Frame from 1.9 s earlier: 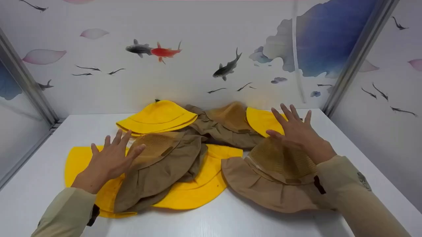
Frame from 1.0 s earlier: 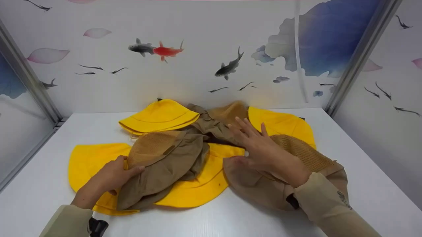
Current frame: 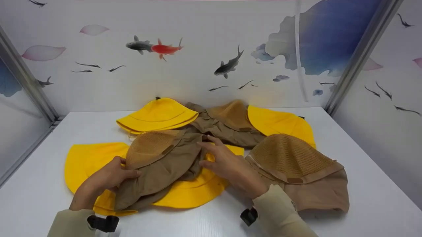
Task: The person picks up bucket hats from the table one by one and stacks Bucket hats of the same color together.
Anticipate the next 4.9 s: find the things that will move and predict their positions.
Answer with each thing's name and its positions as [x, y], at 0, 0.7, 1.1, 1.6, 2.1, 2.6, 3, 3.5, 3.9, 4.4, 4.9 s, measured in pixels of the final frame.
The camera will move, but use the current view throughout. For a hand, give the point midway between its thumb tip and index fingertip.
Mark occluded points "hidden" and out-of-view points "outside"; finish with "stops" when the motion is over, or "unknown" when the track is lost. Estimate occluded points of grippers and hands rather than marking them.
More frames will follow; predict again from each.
olive-brown bucket hat with woven crown: [162, 163] [161, 163] [156, 162] [146, 160] [140, 157] [161, 144] [167, 136] [168, 131] [173, 131] [169, 142] [165, 151]
left hand: [138, 168] [137, 166] [134, 164] [121, 165] [110, 164] [125, 145] [120, 147] [111, 131] [125, 133] [127, 136] [123, 137]
right hand: [202, 152] [209, 146] [206, 150] [193, 149] [182, 155] [199, 139] [206, 141] [206, 143] [210, 140] [225, 133] [228, 146]

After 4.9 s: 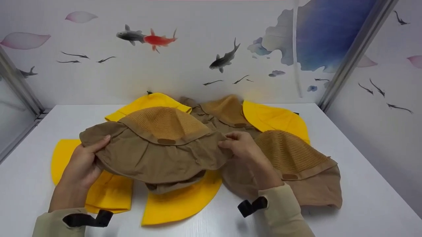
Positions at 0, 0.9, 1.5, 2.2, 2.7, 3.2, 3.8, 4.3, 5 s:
olive-brown bucket hat with woven crown: [158, 147] [160, 160] stops
tan bucket hat with woven crown: [291, 170] [291, 170] [291, 170] [291, 170] [291, 170] [282, 170] [284, 165] [287, 149] [275, 123]
right hand: [223, 142] [224, 152] [246, 137] [281, 138] [300, 150] [304, 154] [308, 139] [318, 118] [325, 94]

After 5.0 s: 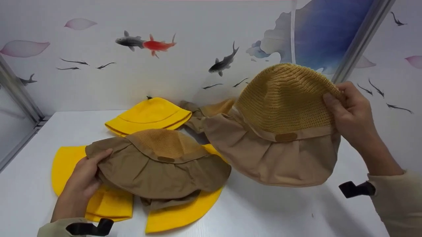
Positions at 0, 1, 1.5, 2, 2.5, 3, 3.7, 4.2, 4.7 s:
olive-brown bucket hat with woven crown: [160, 167] [154, 171] [150, 177] [152, 184] [168, 198] [163, 207] [161, 202] stops
tan bucket hat with woven crown: [280, 128] [212, 113] [194, 124] [183, 125] [159, 130] [160, 161] [165, 163] stops
left hand: [117, 145] [117, 144] [113, 143] [109, 141] [108, 141] [118, 146] [119, 152] [122, 149] [122, 148]
right hand: [325, 96] [263, 87] [234, 95] [214, 88] [203, 90] [195, 127] [205, 146] [212, 143] [246, 136]

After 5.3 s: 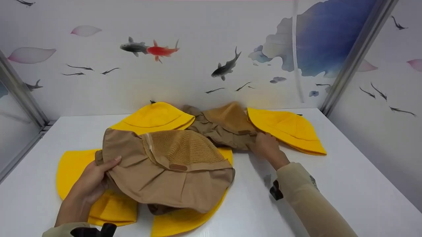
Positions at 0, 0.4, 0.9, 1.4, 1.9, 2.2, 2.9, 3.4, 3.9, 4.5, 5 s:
tan bucket hat with woven crown: [170, 167] [170, 167] [170, 168] [170, 168] [169, 168] [169, 168] [169, 168] [169, 168] [169, 168] [170, 178] [174, 186]
khaki bucket hat with woven crown: [227, 126] [228, 126] [231, 128] [232, 129] [233, 130] [233, 130] [239, 110] [236, 102] [221, 98] [174, 113] [164, 128]
right hand: [256, 142] [258, 142] [258, 142] [259, 142] [261, 142] [265, 139] [262, 117] [262, 109] [249, 106] [213, 123] [208, 130]

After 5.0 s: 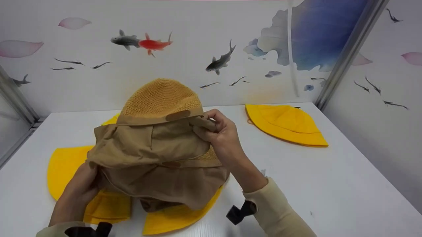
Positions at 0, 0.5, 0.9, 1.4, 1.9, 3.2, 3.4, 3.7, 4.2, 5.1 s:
tan bucket hat with woven crown: [169, 182] [174, 190] [188, 199] [190, 200] [190, 201] [195, 206] [195, 208] [198, 206] [199, 203] [213, 203]
khaki bucket hat with woven crown: [156, 125] [161, 148] [161, 156] [161, 157] [160, 157] [167, 153] [168, 154] [169, 152] [174, 151] [190, 150]
right hand: [202, 126] [214, 146] [214, 157] [209, 158] [205, 159] [208, 149] [206, 150] [206, 147] [208, 140] [222, 136]

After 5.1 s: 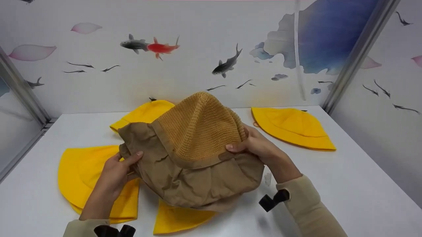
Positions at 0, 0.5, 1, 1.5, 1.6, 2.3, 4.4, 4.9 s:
khaki bucket hat with woven crown: [196, 151] [230, 157] [276, 140] [318, 144] [323, 145] [343, 157] hidden [342, 164]
yellow bucket hat with green sprout: [181, 218] [181, 218] [181, 218] [200, 186] [201, 186] [193, 173] [186, 166] [186, 165]
left hand: [145, 149] [173, 152] [177, 171] [175, 186] [175, 185] [166, 166] [164, 154] [164, 153]
right hand: [228, 138] [265, 140] [316, 134] [355, 141] [361, 143] [375, 153] unknown

